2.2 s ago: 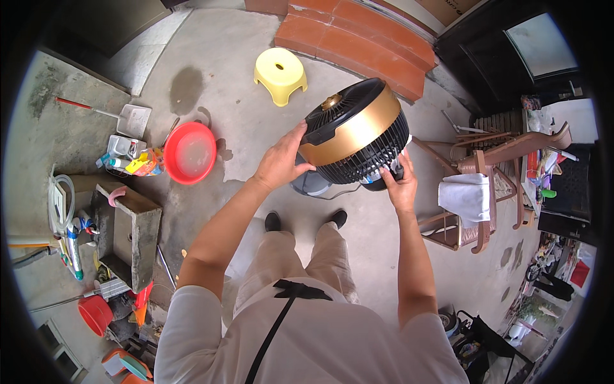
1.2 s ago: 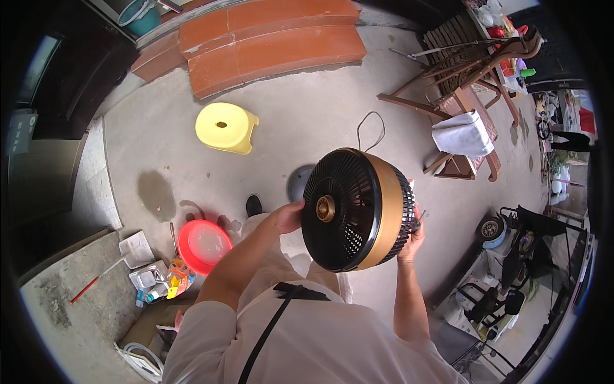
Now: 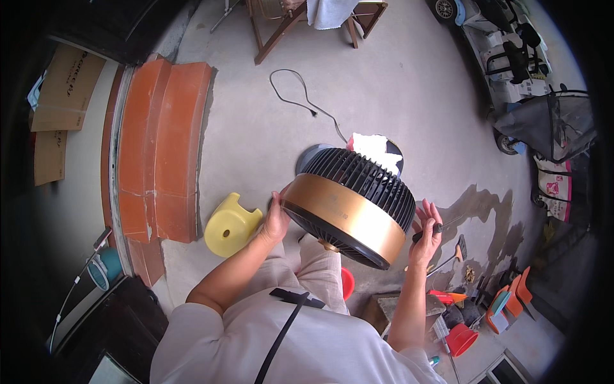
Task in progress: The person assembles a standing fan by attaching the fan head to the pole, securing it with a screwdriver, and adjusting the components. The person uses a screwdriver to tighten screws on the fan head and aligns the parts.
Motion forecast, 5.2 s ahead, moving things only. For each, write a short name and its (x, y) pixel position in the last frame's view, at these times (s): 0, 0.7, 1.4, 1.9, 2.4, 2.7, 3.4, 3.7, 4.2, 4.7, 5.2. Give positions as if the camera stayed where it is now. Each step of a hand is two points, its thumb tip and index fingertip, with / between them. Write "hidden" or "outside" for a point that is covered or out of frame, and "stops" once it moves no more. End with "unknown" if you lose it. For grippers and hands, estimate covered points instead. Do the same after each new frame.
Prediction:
black and gold standing fan: (347, 206) (341, 185) (360, 185) (361, 158) (359, 166) (361, 163) (355, 179) (359, 174) (358, 186) (357, 191) (359, 182)
black-handled screwdriver: (434, 230) (386, 245) (378, 234) (355, 211) (348, 202) (348, 200) (347, 218) (348, 225) (347, 230) (348, 225) (346, 225)
left hand: (274, 190)/(297, 183) (260, 167)/(272, 147) (258, 179)/(270, 137) (287, 195)/(304, 165) (351, 108)/(381, 73) (350, 101)/(380, 68) (280, 161)/(307, 123) (307, 210)/(330, 186) (318, 219)/(337, 213) (303, 217)/(340, 192) (283, 195)/(321, 157)
right hand: (431, 217)/(431, 202) (385, 239)/(388, 221) (371, 237)/(387, 216) (349, 220)/(358, 199) (322, 224)/(362, 186) (326, 220)/(359, 184) (336, 220)/(359, 196) (338, 222)/(356, 200) (339, 227)/(356, 210) (332, 229)/(363, 204) (336, 233)/(367, 199)

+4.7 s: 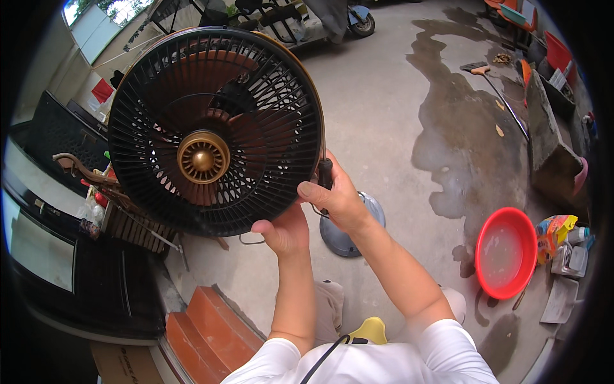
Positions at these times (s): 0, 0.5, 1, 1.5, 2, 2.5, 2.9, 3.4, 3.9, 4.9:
black and gold standing fan: (216, 131) (217, 130) (214, 126) (199, 128) (198, 124) (197, 125) (195, 126) (194, 127) (195, 128) (189, 131)
black-handled screwdriver: (325, 167) (323, 169) (316, 162) (314, 152) (316, 161) (313, 159) (320, 162) (322, 162) (326, 156) (327, 162)
left hand: (252, 229)/(259, 169) (228, 249)/(220, 186) (233, 243)/(221, 189) (214, 235)/(196, 184) (214, 236)/(194, 183) (213, 235)/(197, 184) (210, 235)/(196, 185) (211, 235)/(197, 186) (209, 234)/(198, 187) (202, 238)/(195, 193)
right hand: (302, 188)/(300, 140) (306, 181)/(294, 135) (296, 170)/(289, 131) (323, 160)/(312, 156) (323, 169)/(314, 162) (323, 170)/(320, 162) (325, 173)/(323, 158) (324, 167)/(325, 153) (325, 164)/(335, 146) (328, 173)/(334, 161)

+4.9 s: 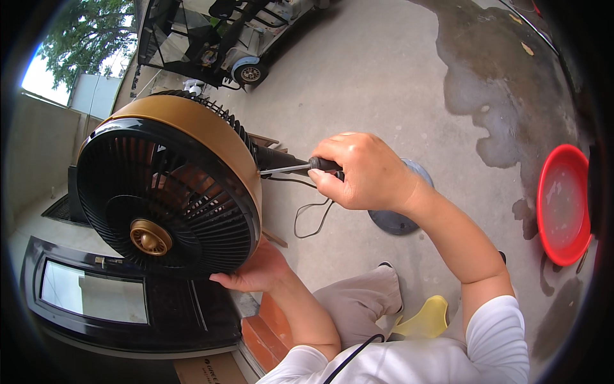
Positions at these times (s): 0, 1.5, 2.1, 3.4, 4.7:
black-handled screwdriver: (312, 166) (304, 171) stops
right hand: (317, 179)/(321, 160) (316, 176)/(316, 162) (306, 179)/(321, 169) (310, 180)/(307, 163) (316, 171)/(313, 154)

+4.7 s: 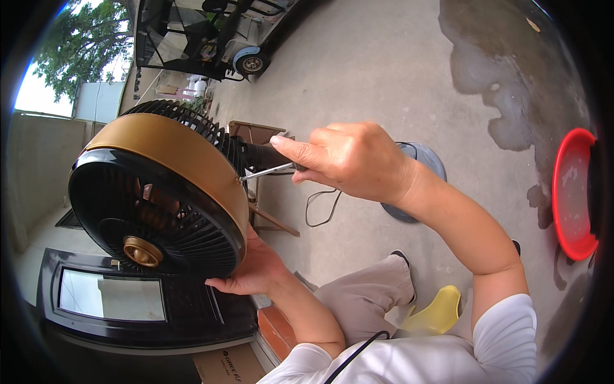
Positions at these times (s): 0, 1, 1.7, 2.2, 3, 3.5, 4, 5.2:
black and gold standing fan: (159, 190) hidden (183, 182) (192, 173) (201, 141) (203, 157) (212, 163) (210, 164)
black-handled screwdriver: (291, 166) (299, 160) (305, 174) (304, 172) (313, 201) (317, 216) (316, 225) (303, 240)
right hand: (309, 167)/(303, 149) (311, 166)/(304, 151) (275, 227)/(269, 131) (277, 201)/(288, 154) (310, 144)/(293, 131) (290, 191)/(290, 159) (301, 194)/(295, 166) (291, 230)/(295, 196)

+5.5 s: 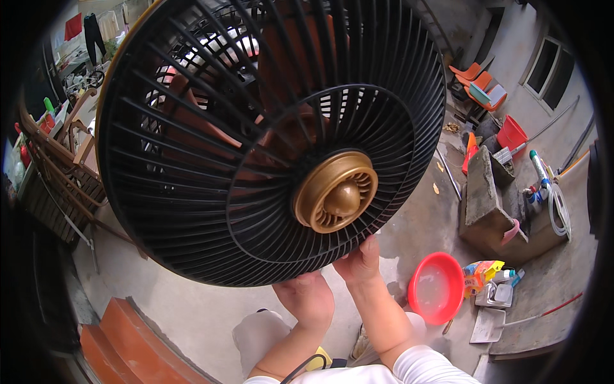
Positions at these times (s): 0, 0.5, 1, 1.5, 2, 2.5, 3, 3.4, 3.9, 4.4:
black and gold standing fan: (271, 134) (293, 141) (275, 133) (276, 140) (272, 139) (253, 128) (231, 133) (192, 154) (169, 152) (179, 156)
black-handled screwdriver: (362, 243) (394, 225) (398, 218) (411, 209) (401, 208) (390, 208) (348, 254) (316, 273) (271, 280) (295, 274)
left hand: (303, 280)/(280, 239) (329, 278)/(301, 245) (313, 281)/(283, 237) (341, 280)/(296, 242) (316, 279)/(283, 239) (274, 281)/(258, 234) (198, 278)/(207, 236) (153, 258)/(172, 227) (137, 248)/(175, 226) (161, 264)/(210, 237)
right hand: (369, 238)/(338, 216) (391, 233)/(370, 210) (397, 223)/(375, 206) (402, 215)/(388, 193) (388, 223)/(369, 189) (360, 235)/(344, 185) (291, 277)/(314, 223) (271, 284)/(284, 235) (251, 289)/(241, 254) (261, 290)/(256, 242)

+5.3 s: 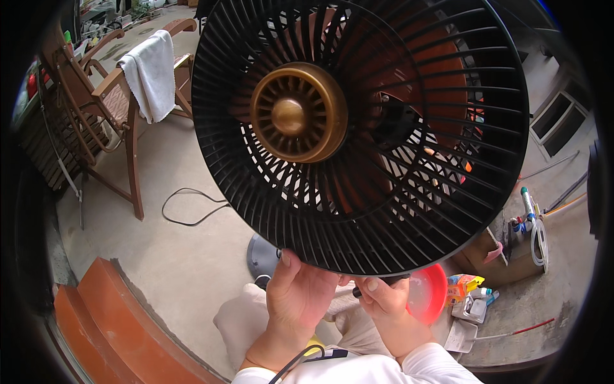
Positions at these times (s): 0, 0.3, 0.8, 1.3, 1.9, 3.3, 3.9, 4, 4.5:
black and gold standing fan: (357, 125) (365, 147) (368, 153) (353, 123) (351, 102) (340, 108) (357, 113) (363, 112) (407, 108)
black-handled screwdriver: (384, 282) (386, 280) (390, 277) (394, 273) (386, 246) (369, 258) (375, 267) (383, 266) (411, 252)
left hand: (276, 254)/(309, 216) (274, 262)/(302, 233) (271, 275)/(295, 237) (279, 245)/(299, 213) (308, 245)/(332, 212) (221, 197)/(257, 164) (250, 194)/(273, 171) (260, 195)/(278, 174) (331, 190)/(324, 178)
right hand: (364, 285)/(370, 251) (379, 283)/(377, 253) (387, 281)/(384, 256) (386, 263)/(379, 242) (337, 246)/(372, 216) (319, 258)/(362, 222) (354, 249)/(370, 224) (374, 246)/(372, 225) (435, 206)/(410, 204)

